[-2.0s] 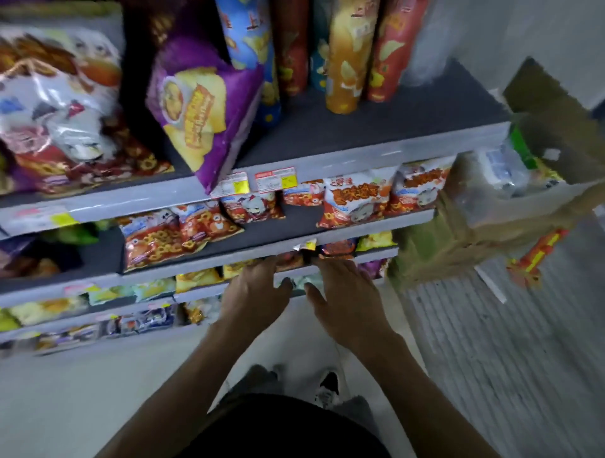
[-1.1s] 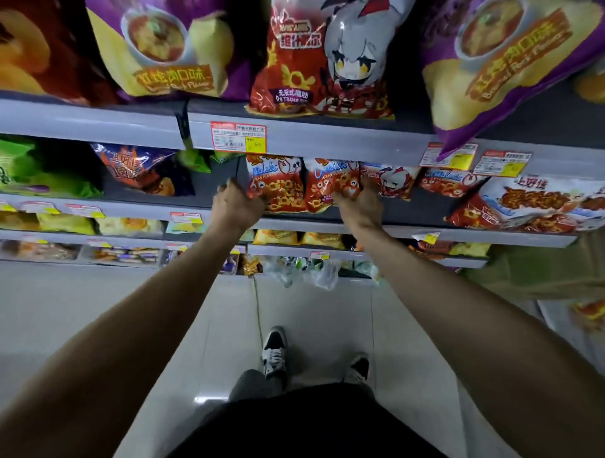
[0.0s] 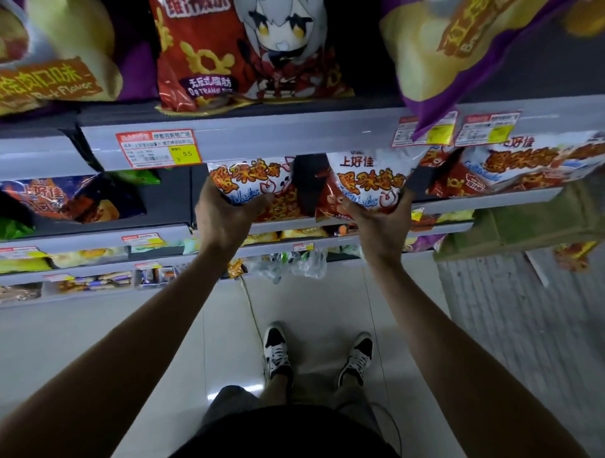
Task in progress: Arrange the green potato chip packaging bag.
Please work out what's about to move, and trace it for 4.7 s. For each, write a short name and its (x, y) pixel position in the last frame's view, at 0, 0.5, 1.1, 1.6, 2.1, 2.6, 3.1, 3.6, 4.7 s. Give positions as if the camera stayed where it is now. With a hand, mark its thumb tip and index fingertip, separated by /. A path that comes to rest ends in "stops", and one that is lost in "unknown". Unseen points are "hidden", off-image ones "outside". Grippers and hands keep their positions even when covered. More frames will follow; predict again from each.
red and white snack bag: (255, 186) (328, 178) (334, 179) (344, 183) stops
red and white snack bag: (369, 181) (417, 174) (416, 176) (419, 176) (419, 176) (419, 176) (419, 176) (419, 176) hidden
green onion rings bag: (11, 227) (11, 227) (11, 227) (11, 227) (11, 227) (11, 227) (11, 227) (11, 227) outside
left hand: (270, 196)/(240, 180) (345, 193)/(311, 172) (354, 200)/(322, 173) (335, 217)/(308, 195) (274, 263)/(271, 245) (184, 301)/(177, 279) (65, 359)/(60, 339) outside outside
right hand: (343, 201)/(382, 188) (399, 189)/(437, 177) (404, 201)/(440, 186) (387, 247)/(397, 237) (306, 268)/(319, 238) (215, 270)/(223, 236) (104, 332)/(117, 289) (5, 340)/(35, 298) outside/(98, 197)

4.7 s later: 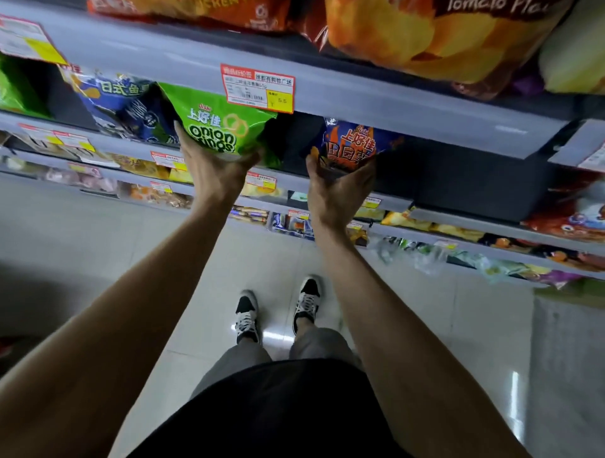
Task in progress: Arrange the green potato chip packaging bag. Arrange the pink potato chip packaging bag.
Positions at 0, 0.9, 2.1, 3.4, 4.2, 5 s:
green onion rings bag: (217, 123) (159, 183) (285, 211) (363, 158) stops
dark blue chip bag with flame design: (352, 148) (260, 129) (220, 131) stops
left hand: (266, 151)/(188, 125) (181, 214)/(131, 177) (287, 251)/(260, 213) (324, 205)/(319, 169) (34, 294)/(70, 253) outside
right hand: (308, 151)/(369, 157) (234, 149)/(296, 131) (269, 251)/(310, 223) (371, 190)/(396, 173) (114, 283)/(150, 256) (70, 138)/(136, 111)

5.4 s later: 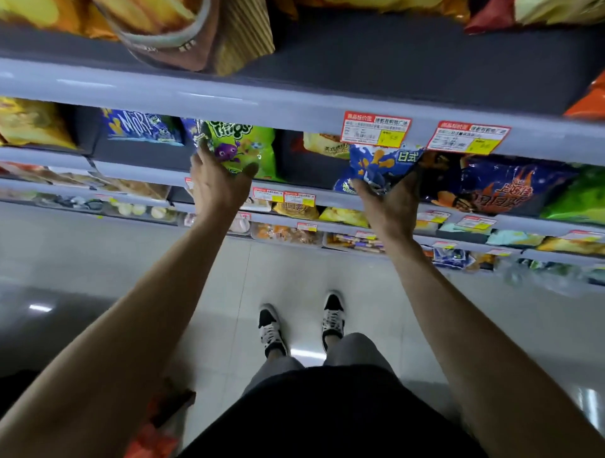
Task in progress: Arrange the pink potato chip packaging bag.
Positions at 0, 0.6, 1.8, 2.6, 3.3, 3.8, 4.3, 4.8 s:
green onion rings bag: (241, 148) (249, 147) (263, 185) (379, 175) (387, 175) stops
blue and white snack bag: (380, 170) (363, 169) (255, 146) stops
left hand: (258, 167)/(209, 146) (229, 152)/(228, 166) (231, 206)/(236, 207) (366, 208)/(357, 168) (289, 250)/(291, 225) (64, 333)/(73, 303) outside outside
right hand: (354, 177)/(401, 167) (332, 183)/(368, 172) (267, 224)/(282, 208) (387, 186)/(404, 176) (313, 244)/(330, 216) (82, 328)/(117, 304) outside/(29, 224) outside

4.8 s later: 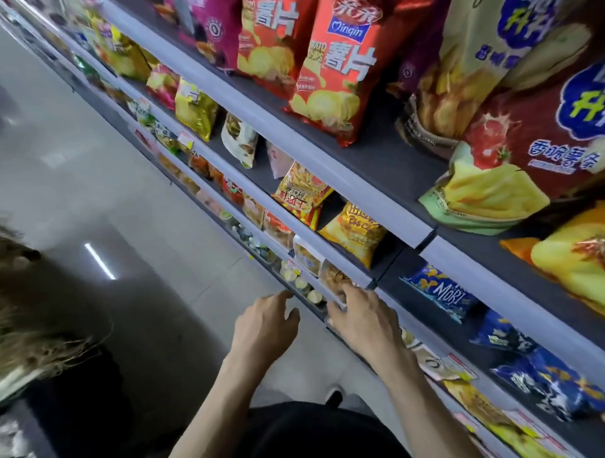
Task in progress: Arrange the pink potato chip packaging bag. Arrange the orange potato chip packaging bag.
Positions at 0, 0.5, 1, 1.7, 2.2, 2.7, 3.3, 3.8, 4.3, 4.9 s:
red and yellow striped snack bag: (302, 194) (302, 194) (307, 191) (278, 182) (253, 200) (320, 218) (351, 224) (352, 229) (338, 222) (338, 222)
yellow honey butter chip bag: (356, 231) (356, 231) (358, 227) (349, 218) (309, 180) (302, 189) stops
left hand: (296, 304)/(294, 288) (263, 238)/(269, 221) (311, 197)/(291, 166) (277, 199)/(265, 182) (252, 214)/(243, 197) (311, 227)/(301, 210) (342, 230)/(341, 203) (336, 238)/(340, 211) (286, 247)/(293, 229) (175, 177)/(180, 167)
right hand: (330, 298)/(340, 283) (311, 265)/(329, 263) (340, 221)/(390, 246) (328, 233)/(361, 226) (290, 204)/(324, 193) (316, 243)/(333, 240) (343, 238)/(370, 236) (346, 246)/(365, 248) (300, 257)/(313, 257) (189, 179)/(202, 167)

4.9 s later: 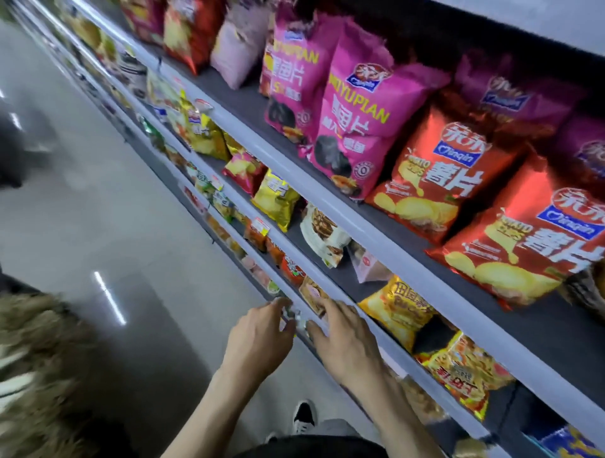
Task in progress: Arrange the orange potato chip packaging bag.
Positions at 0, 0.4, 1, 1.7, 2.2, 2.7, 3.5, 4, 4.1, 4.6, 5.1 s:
small pink Qinqin chip bag: (246, 171) (246, 171) (246, 171) (246, 171) (248, 168) (250, 171) (226, 161) (199, 170) (197, 169) (222, 171) (266, 191)
small yellow Qinqin chip bag: (277, 198) (277, 198) (277, 198) (277, 198) (277, 196) (276, 198) (264, 179) (247, 166) (242, 163) (225, 156) (225, 156)
left hand: (292, 314)/(291, 294) (248, 289)/(241, 274) (191, 234)/(192, 225) (219, 197)/(214, 183) (250, 169)/(233, 153) (245, 167)/(237, 148) (216, 163)/(216, 154) (185, 179)/(187, 169) (183, 177)/(184, 167) (207, 178)/(211, 160) (256, 193)/(259, 174)
right hand: (309, 318)/(316, 296) (267, 285)/(270, 270) (217, 232)/(226, 225) (252, 208)/(279, 202) (253, 187)/(290, 202) (262, 201)/(283, 206) (245, 191)/(273, 193) (244, 188)/(259, 182) (242, 187)/(255, 178) (242, 192)/(246, 190) (244, 195)/(279, 200)

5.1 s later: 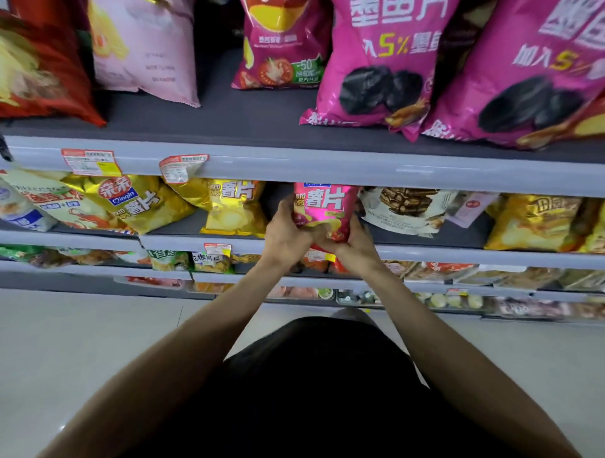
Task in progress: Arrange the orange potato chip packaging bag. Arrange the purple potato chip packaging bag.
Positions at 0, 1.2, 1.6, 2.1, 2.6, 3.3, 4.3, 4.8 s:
small pink Qinqin chip bag: (325, 212) (309, 216) stops
orange-red Qinqin chip bag: (43, 66) (43, 66) (43, 66) (43, 66) (43, 66) (40, 29) outside outside
purple Lay's chip bag: (282, 43) (282, 43) (282, 43) (282, 43) (282, 43) (282, 43) outside (101, 9)
left hand: (330, 225)/(298, 199) (250, 275)/(245, 259) (164, 285)/(158, 265) outside outside (29, 37)/outside outside unknown
right hand: (311, 237)/(338, 211) (297, 277)/(302, 256) (185, 278)/(190, 262) (21, 239)/(15, 221) outside (230, 56)/(301, 0) (173, 16)/outside unknown

